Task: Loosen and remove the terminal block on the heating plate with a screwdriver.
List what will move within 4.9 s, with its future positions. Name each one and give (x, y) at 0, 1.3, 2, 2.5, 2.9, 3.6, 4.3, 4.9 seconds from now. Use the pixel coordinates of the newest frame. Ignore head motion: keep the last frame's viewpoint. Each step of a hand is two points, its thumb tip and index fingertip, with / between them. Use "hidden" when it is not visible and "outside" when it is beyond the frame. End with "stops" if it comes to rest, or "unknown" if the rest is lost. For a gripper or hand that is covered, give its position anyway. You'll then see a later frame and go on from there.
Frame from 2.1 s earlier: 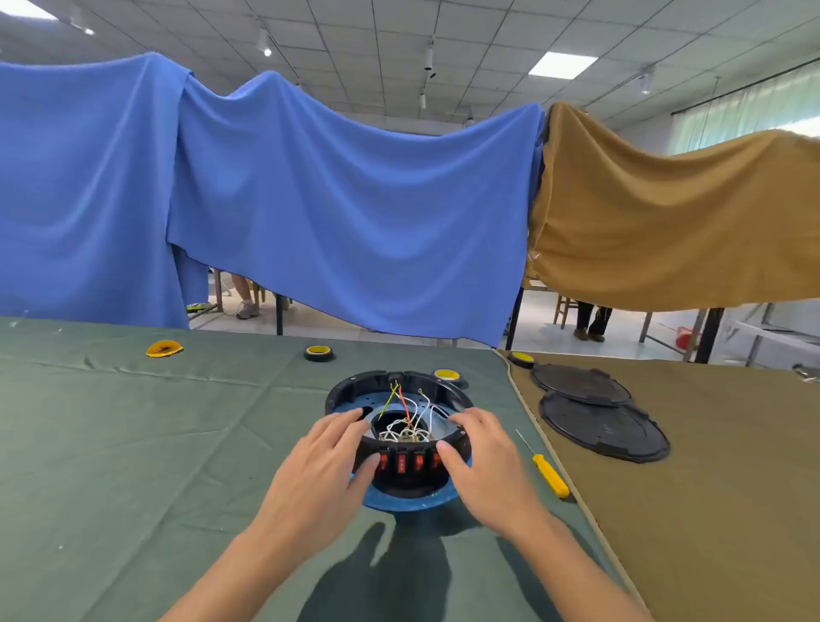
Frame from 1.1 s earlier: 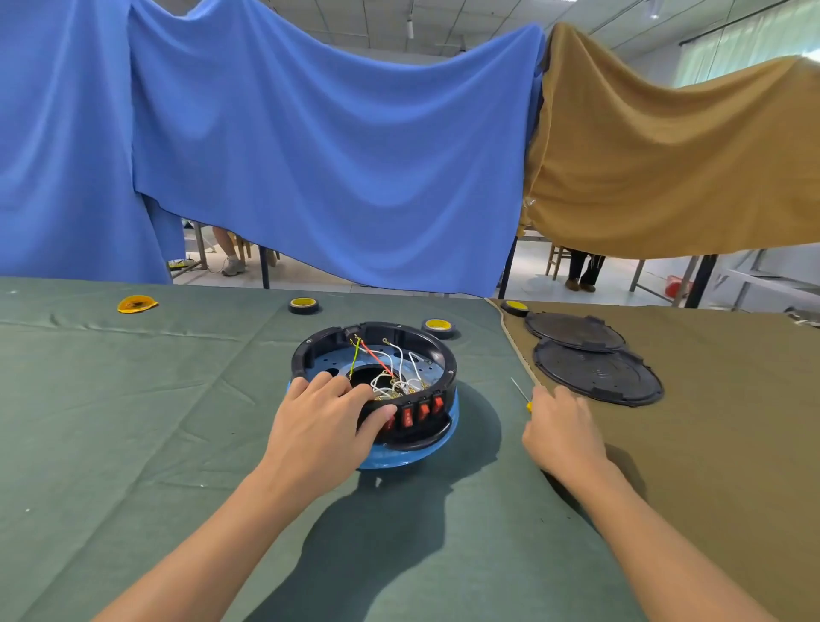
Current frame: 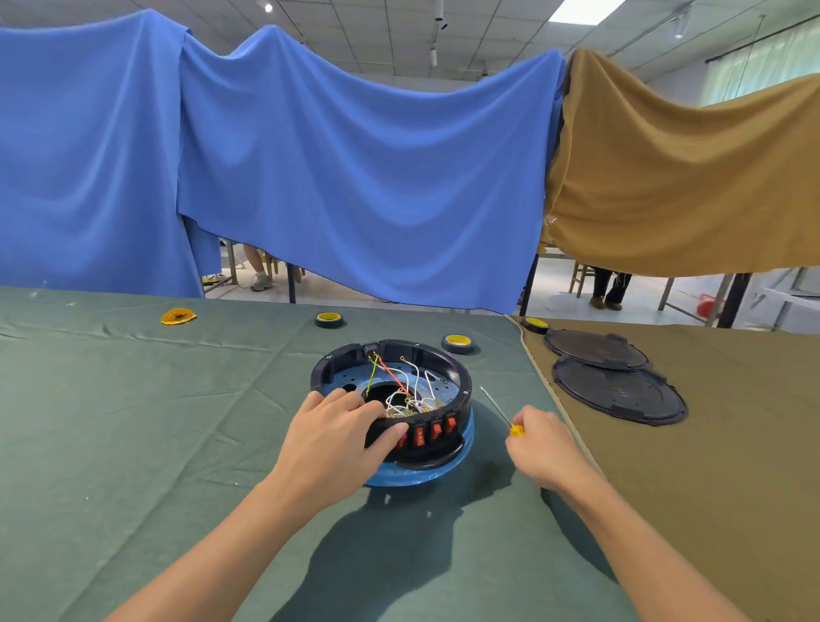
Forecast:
round black and blue electric cooker base: (393, 412) (369, 446) (360, 468) (361, 476) (361, 489) stops
yellow-handled screwdriver: (516, 430) hidden (543, 446) (543, 446) (543, 446) (543, 446) (490, 396) (458, 399)
left hand: (402, 421)/(378, 427) (421, 419)/(395, 424) (397, 399)/(388, 384) (396, 393)/(394, 387) (417, 391)/(413, 396) (409, 391)/(408, 406) (401, 398)/(406, 404) (397, 397)/(405, 410)
right hand: (519, 433)/(513, 434) (442, 399)/(433, 383) (427, 393)/(415, 379) (430, 386)/(414, 399) (425, 390)/(427, 406) (435, 381)/(419, 391) (488, 386)/(483, 394) (455, 399)/(456, 407)

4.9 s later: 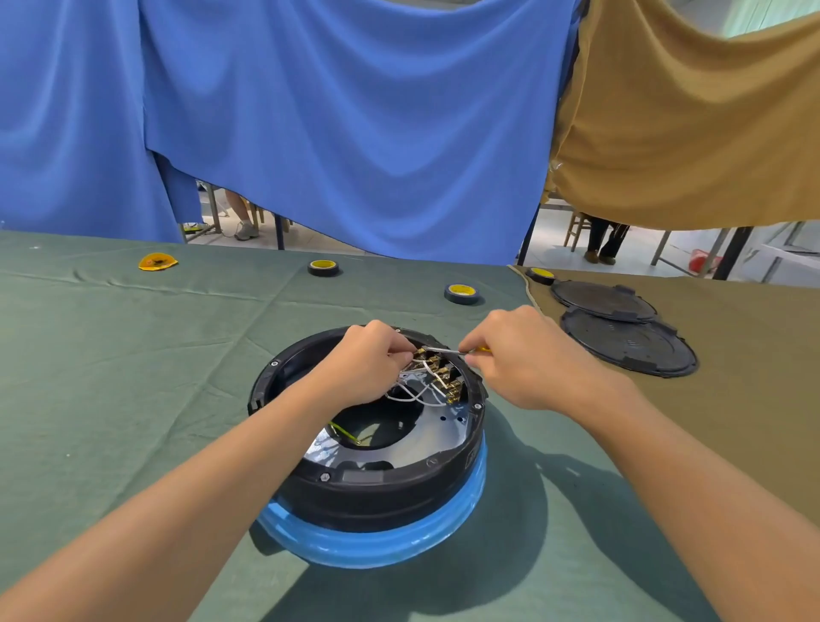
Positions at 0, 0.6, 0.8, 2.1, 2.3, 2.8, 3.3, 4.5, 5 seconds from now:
yellow-handled screwdriver: (479, 350) (454, 335) (447, 331) (456, 361) (452, 366) (484, 352) (462, 355) (482, 356) (473, 324)
left hand: (405, 348)/(412, 362) (407, 356)/(413, 354) (406, 358)/(419, 355) (407, 357)/(422, 338) (407, 357)/(420, 341) (408, 358)/(421, 340) (407, 357)/(417, 341) (407, 363)/(424, 343) (422, 343)/(387, 308)
right hand: (470, 350)/(470, 359) (467, 331)/(463, 338) (459, 319)/(452, 319) (452, 356)/(451, 361) (447, 362)/(452, 375) (473, 353)/(477, 361) (455, 345)/(461, 349) (473, 357)/(471, 366) (462, 326)/(454, 330)

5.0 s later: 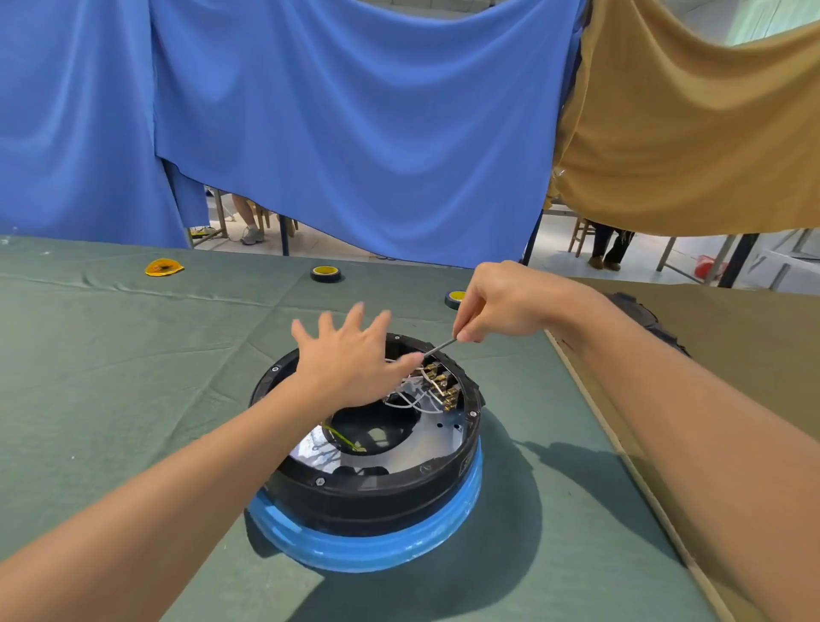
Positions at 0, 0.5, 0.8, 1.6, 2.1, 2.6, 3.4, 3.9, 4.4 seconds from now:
round black and blue electric cooker base: (366, 450) (365, 449) (366, 449) (369, 443) (371, 434) (369, 428) stops
yellow-handled screwdriver: (468, 332) (462, 326) (445, 334) (473, 326) (483, 332) (465, 332) (465, 336) (480, 339) (478, 375)
left hand: (420, 350)/(386, 314) (423, 374)/(394, 327) (423, 377)/(395, 327) (426, 379)/(403, 325) (483, 383)/(408, 329) (478, 386)/(413, 326) (477, 385)/(413, 325) (477, 383)/(412, 326) (443, 367)/(413, 329)
right hand: (459, 334)/(451, 337) (454, 328)/(452, 334) (434, 320)/(436, 320) (461, 326)/(460, 333) (470, 335)/(469, 341) (456, 318)/(457, 320) (463, 331)/(466, 338) (472, 338)/(474, 348) (447, 387)/(476, 414)

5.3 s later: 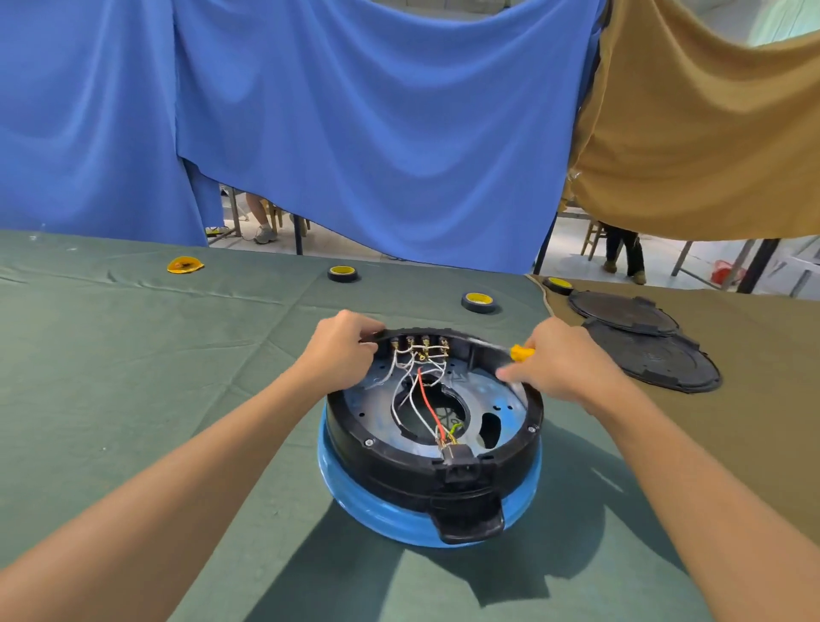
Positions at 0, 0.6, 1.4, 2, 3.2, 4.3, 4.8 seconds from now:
round black and blue electric cooker base: (432, 433) (439, 394) (441, 379) (436, 380) (440, 381) stops
yellow-handled screwdriver: (520, 353) (493, 366) (438, 345) (450, 310) (411, 296) (417, 295) (439, 308)
left hand: (366, 339)/(381, 327) (357, 354)/(348, 344) (353, 348)/(372, 332) (357, 346)/(374, 331) (366, 346)/(378, 328) stops
right hand: (498, 370)/(539, 366) (478, 363)/(490, 385) (421, 350)/(427, 355) (453, 265)/(452, 275) (397, 257)/(394, 290) (410, 260)/(407, 285) (440, 276)/(442, 292)

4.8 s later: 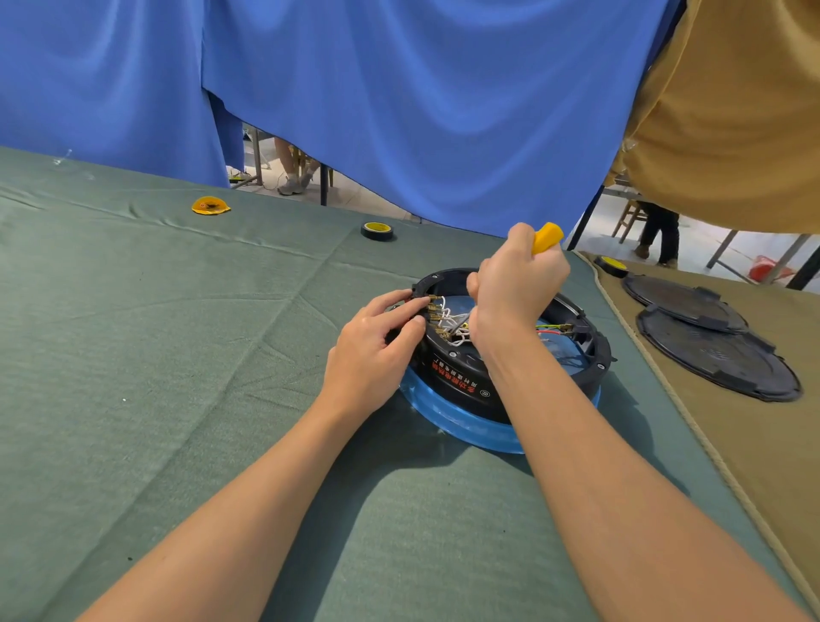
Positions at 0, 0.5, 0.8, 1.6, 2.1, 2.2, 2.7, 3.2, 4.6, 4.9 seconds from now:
round black and blue electric cooker base: (502, 360) (497, 359) (513, 365) (529, 373) (528, 372) (528, 372) (527, 366) (527, 367) (528, 363) (522, 369)
yellow-handled screwdriver: (507, 278) (543, 261) (535, 306) (528, 342) (534, 346) (520, 347) (536, 361) (524, 354) (494, 377) (551, 354)
left hand: (417, 314)/(430, 294) (422, 315)/(419, 290) (453, 332)/(429, 303) (481, 376)/(444, 300) (483, 375)/(445, 303) (482, 375)/(445, 304) (484, 373)/(445, 303) (483, 371)/(444, 302) (473, 368)/(443, 311) (494, 385)/(441, 324)
right hand: (510, 240)/(517, 259) (560, 185)/(534, 235) (553, 257)/(529, 313) (531, 317)/(532, 345) (517, 322)/(531, 348) (502, 323)/(525, 348) (525, 331)/(534, 367) (513, 328)/(531, 365) (489, 351)/(498, 382) (561, 324)/(553, 347)

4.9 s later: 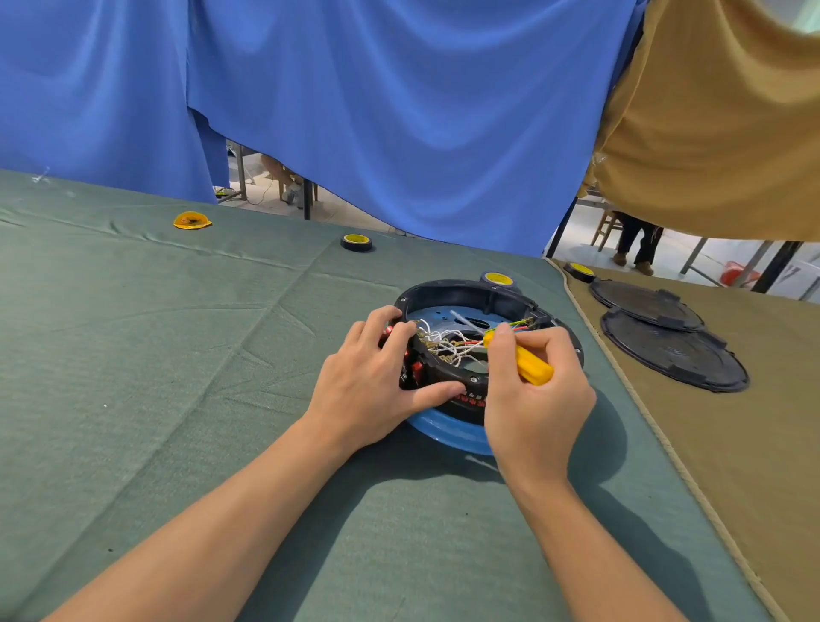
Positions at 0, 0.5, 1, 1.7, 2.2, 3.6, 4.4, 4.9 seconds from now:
round black and blue electric cooker base: (484, 365) (464, 361) (469, 351) (463, 344) stops
yellow-handled screwdriver: (504, 349) (509, 341) (538, 365) (526, 332) (511, 349) (519, 343) (516, 351) (540, 339)
left hand: (457, 380)/(410, 327) (457, 402)/(418, 341) (493, 398)/(437, 347) (495, 382)/(441, 344) (494, 379)/(442, 344) (495, 383)/(440, 347) stops
right hand: (511, 321)/(506, 342) (501, 342)/(506, 337) (528, 359)/(513, 360) (516, 328)/(503, 348) (503, 352)/(516, 367) (514, 335)/(504, 360) (511, 344)/(509, 369) (531, 329)/(514, 334)

